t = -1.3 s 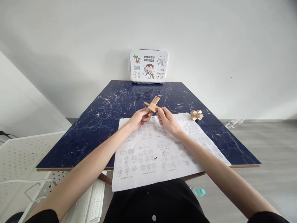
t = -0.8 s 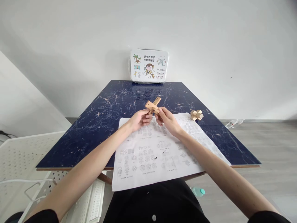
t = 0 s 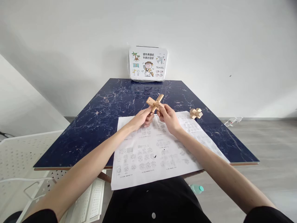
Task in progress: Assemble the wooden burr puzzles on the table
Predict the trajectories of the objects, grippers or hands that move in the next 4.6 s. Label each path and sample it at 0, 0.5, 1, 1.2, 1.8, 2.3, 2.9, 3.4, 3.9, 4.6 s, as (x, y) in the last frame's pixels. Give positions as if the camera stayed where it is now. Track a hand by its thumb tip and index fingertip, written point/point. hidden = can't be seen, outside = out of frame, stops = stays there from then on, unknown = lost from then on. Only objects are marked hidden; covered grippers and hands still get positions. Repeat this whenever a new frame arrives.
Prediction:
cross-shaped wooden burr puzzle: (155, 104) (157, 103) (170, 102) (179, 107) (182, 106) stops
right hand: (160, 104)/(158, 110) (162, 102)/(161, 108) (169, 103)/(169, 105) (174, 102)/(175, 106) (152, 110)/(155, 117) stops

